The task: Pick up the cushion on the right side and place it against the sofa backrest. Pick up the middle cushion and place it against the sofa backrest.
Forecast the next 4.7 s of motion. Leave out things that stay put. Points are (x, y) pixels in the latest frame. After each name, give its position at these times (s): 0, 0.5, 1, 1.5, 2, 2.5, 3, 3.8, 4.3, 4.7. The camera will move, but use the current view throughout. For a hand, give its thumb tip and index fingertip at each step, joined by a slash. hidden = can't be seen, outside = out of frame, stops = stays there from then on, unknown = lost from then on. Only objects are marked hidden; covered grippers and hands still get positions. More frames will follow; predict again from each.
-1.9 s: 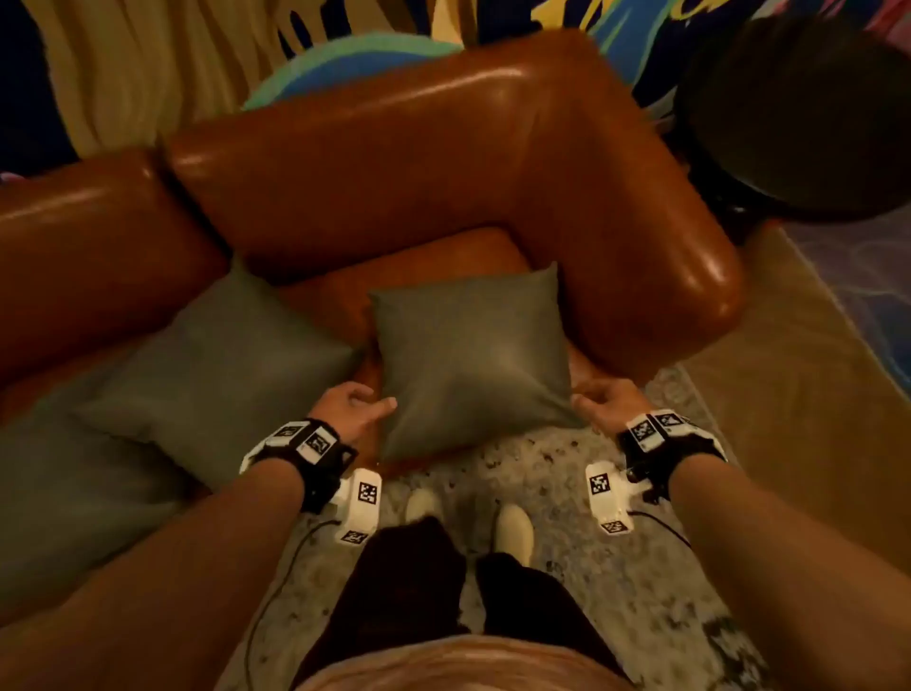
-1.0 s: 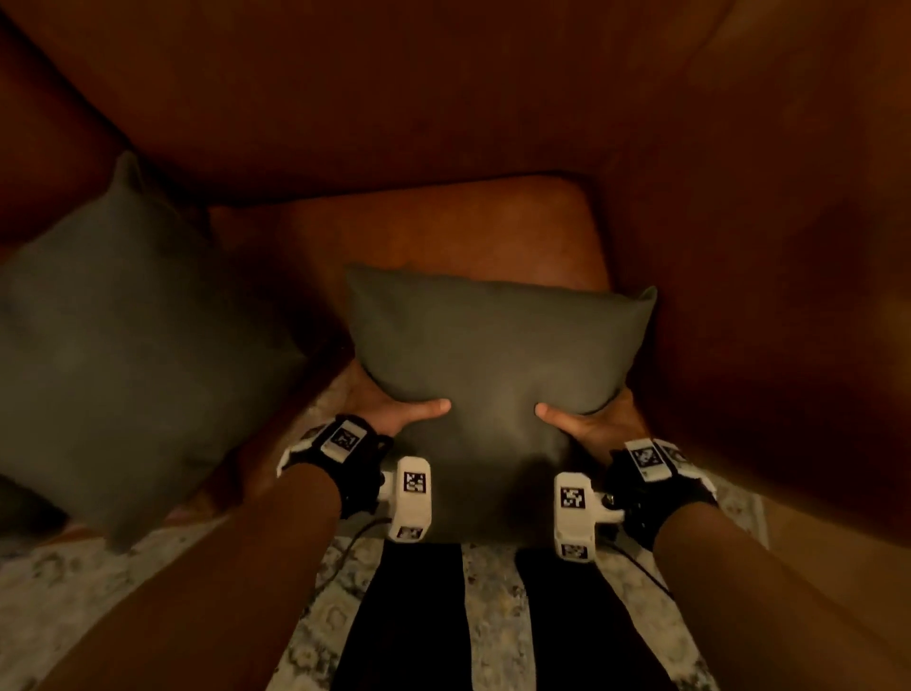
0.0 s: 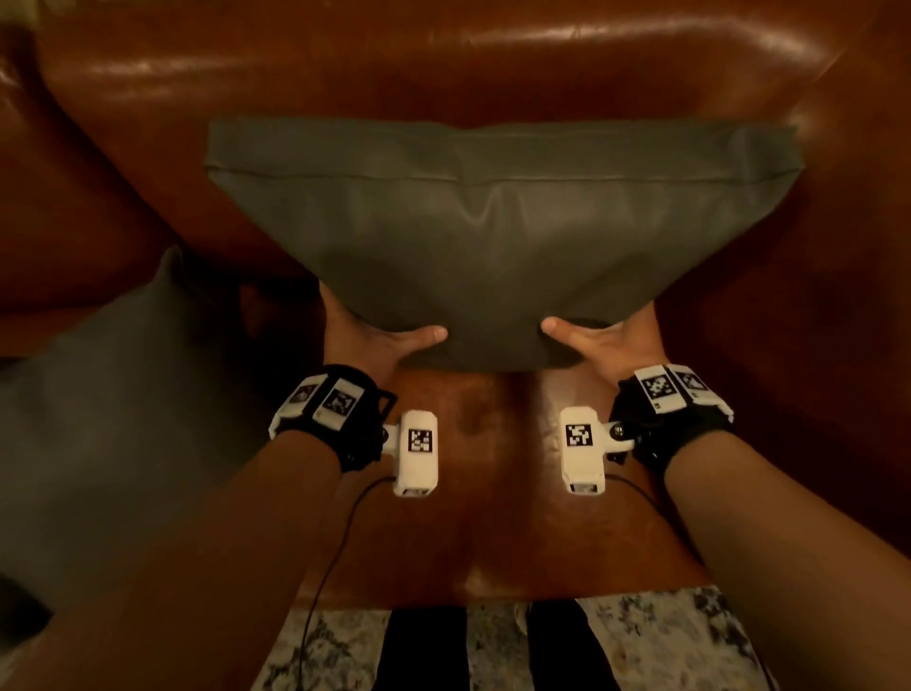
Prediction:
grey-green square cushion: (495, 235) (479, 253) (484, 255) (487, 251) (480, 267) stops
grey-green square cushion: (128, 420) (128, 420) (128, 420) (128, 420) (128, 420) (128, 420) (137, 429) (134, 384) (184, 273) (196, 268)
left hand: (440, 337)/(355, 273) (433, 324)/(338, 267) (455, 335)/(369, 280) (438, 316)/(333, 253) (305, 485)/(301, 466) (125, 614)/(125, 603) (3, 538)/outside (15, 440)/outside (36, 369)/outside (66, 361)/outside
right hand: (544, 329)/(593, 283) (521, 313)/(612, 257) (507, 326)/(589, 272) (510, 324)/(596, 278) (453, 476)/(466, 460) (310, 548)/(297, 551) (119, 486)/(208, 410) (76, 431)/(182, 306) (162, 354)/(271, 294) (153, 350)/(259, 282)

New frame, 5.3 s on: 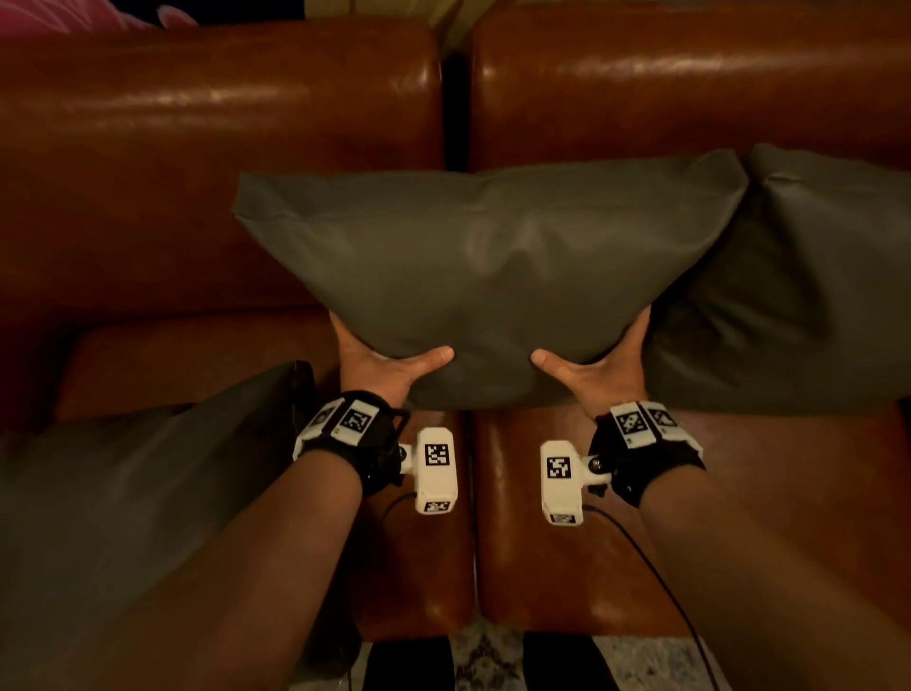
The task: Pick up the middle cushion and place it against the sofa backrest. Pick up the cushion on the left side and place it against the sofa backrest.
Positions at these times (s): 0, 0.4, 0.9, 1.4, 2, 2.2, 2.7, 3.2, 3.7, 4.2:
grey-green square cushion: (142, 513) (142, 513) (142, 513) (142, 513) (142, 513) (142, 513) (145, 519) (147, 520) (107, 308) (129, 308)
left hand: (444, 357)/(362, 297) (442, 358)/(366, 300) (453, 341)/(370, 289) (373, 399)/(350, 366) (88, 576)/(83, 577) (46, 572)/(26, 582) (38, 544)/outside (52, 539)/(15, 480) (28, 411)/outside (44, 406)/outside
right hand: (528, 352)/(628, 282) (516, 360)/(594, 307) (522, 345)/(615, 283) (507, 426)/(536, 408) (338, 530)/(354, 513) (277, 536)/(317, 509) (138, 543)/(281, 451) (128, 533)/(253, 448) (116, 407)/(276, 318) (139, 401)/(234, 335)

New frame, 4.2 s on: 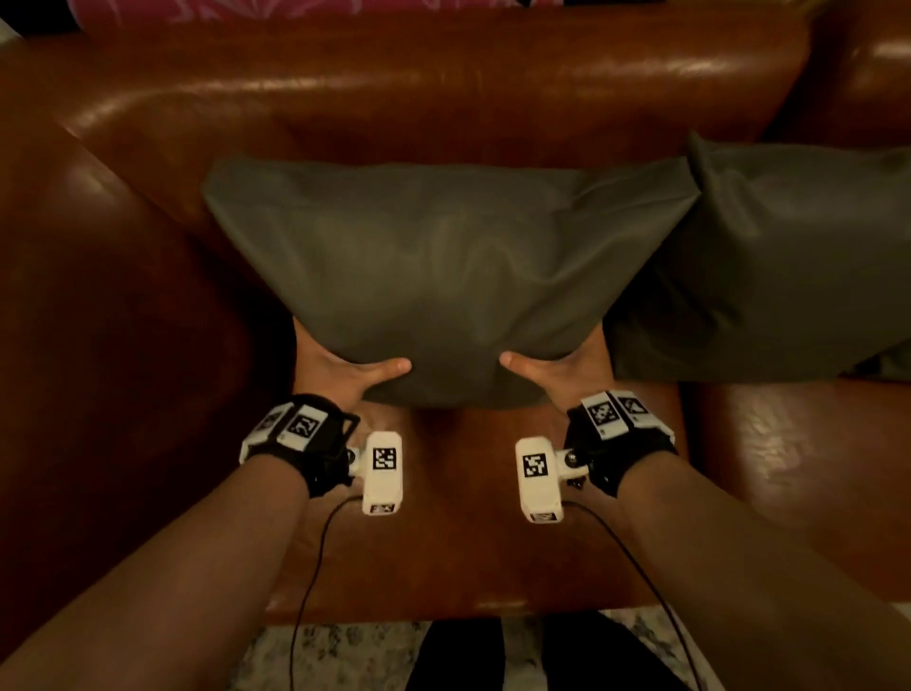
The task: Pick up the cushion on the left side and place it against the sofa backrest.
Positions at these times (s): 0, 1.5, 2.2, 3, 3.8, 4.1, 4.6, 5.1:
grey-green square cushion: (453, 274) (463, 264) (469, 255) (423, 272) (384, 262) (391, 258) (393, 273) (395, 277)
left hand: (404, 363)/(330, 299) (390, 330)/(307, 283) (406, 314)/(347, 260) (357, 350)/(304, 295) (327, 332)/(282, 310) (335, 306)/(300, 302) (322, 358)/(275, 317) (330, 361)/(274, 324)
right hand: (498, 359)/(561, 300) (514, 339)/(633, 269) (523, 324)/(596, 262) (464, 331)/(523, 291) (418, 309)/(469, 299) (425, 292)/(471, 292) (439, 356)/(478, 312) (421, 325)/(495, 299)

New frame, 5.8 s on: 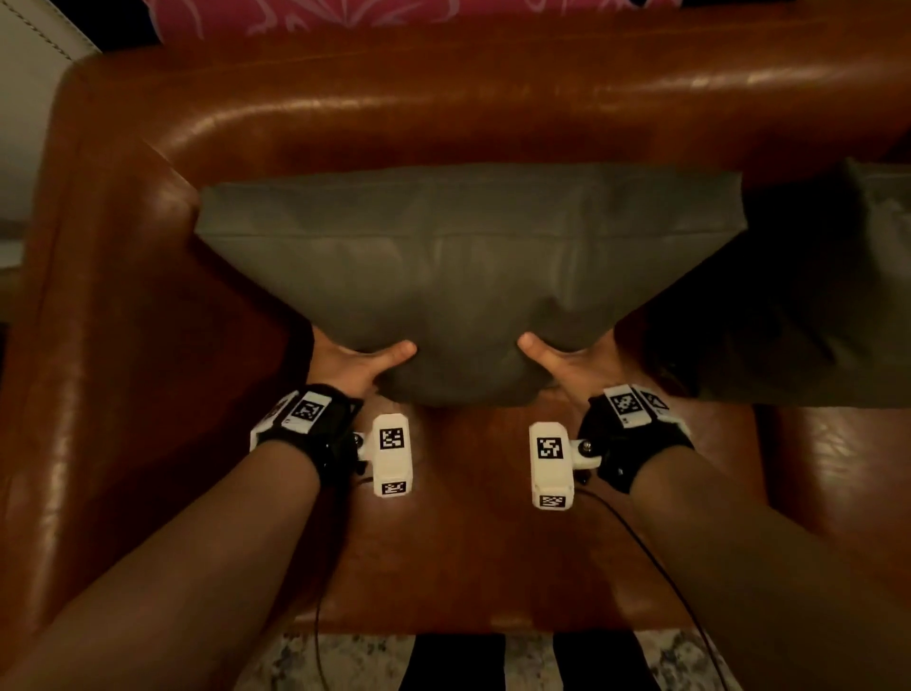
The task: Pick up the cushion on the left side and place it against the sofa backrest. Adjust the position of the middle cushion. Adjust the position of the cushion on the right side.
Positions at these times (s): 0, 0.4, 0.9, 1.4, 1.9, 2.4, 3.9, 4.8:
grey-green square cushion: (826, 292) (826, 292) (826, 292) (826, 292) (837, 276) (820, 281) (862, 290) (862, 290)
grey-green square cushion: (470, 274) (468, 291) (461, 310) stops
left hand: (423, 342)/(358, 306) (423, 356)/(355, 318) (511, 420)/(504, 437) (812, 397)/(750, 375) outside/(775, 278) (839, 373)/(766, 319) (904, 366)/(848, 386) outside
right hand: (513, 338)/(558, 306) (519, 354)/(581, 311) (595, 429)/(609, 404) outside outside outside outside outside

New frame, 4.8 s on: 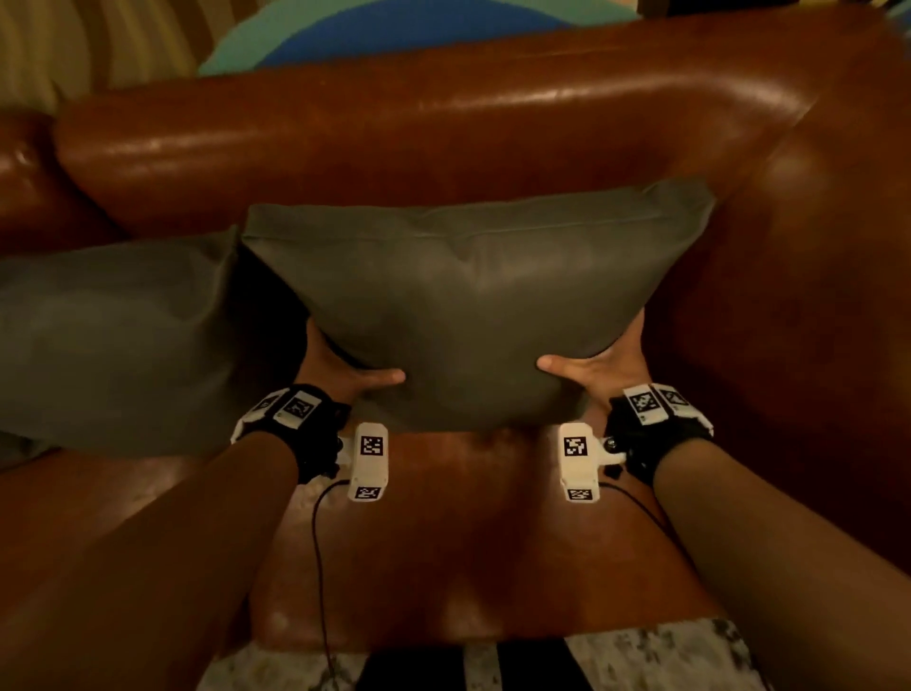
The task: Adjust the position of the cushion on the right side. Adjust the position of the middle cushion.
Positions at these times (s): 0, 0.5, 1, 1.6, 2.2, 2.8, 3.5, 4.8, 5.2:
grey-green square cushion: (477, 302) (532, 294) (538, 296) (534, 288) (531, 289) (570, 295) stops
grey-green square cushion: (121, 349) (121, 349) (121, 349) (121, 349) (121, 349) (121, 349) (148, 338) (160, 332) (153, 331)
left hand: (412, 374)/(334, 309) (474, 368)/(411, 315) (503, 386)/(435, 339) (495, 366)/(425, 334) (502, 366)/(440, 342) (307, 460)/(311, 443) (64, 445)/(2, 380) (71, 427)/(40, 371) (70, 420)/(40, 365)
right hand: (539, 366)/(613, 295) (596, 375)/(650, 305) (593, 394)/(648, 325) (582, 369)/(643, 308) (579, 373)/(625, 336) (428, 483)/(459, 458) (196, 416)/(292, 341) (205, 394)/(262, 337) (189, 391)/(269, 322)

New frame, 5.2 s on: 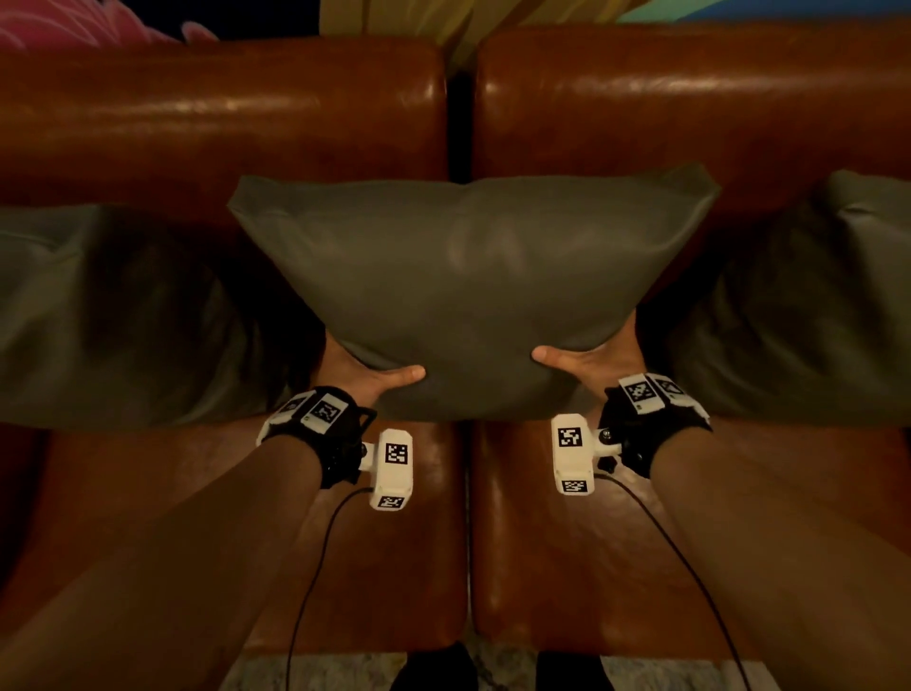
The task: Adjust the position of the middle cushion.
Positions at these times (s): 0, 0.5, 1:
left hand: (431, 369)/(357, 311) (462, 377)/(384, 268) (442, 386)/(383, 278)
right hand: (535, 354)/(602, 292) (495, 374)/(566, 267) (511, 382)/(565, 274)

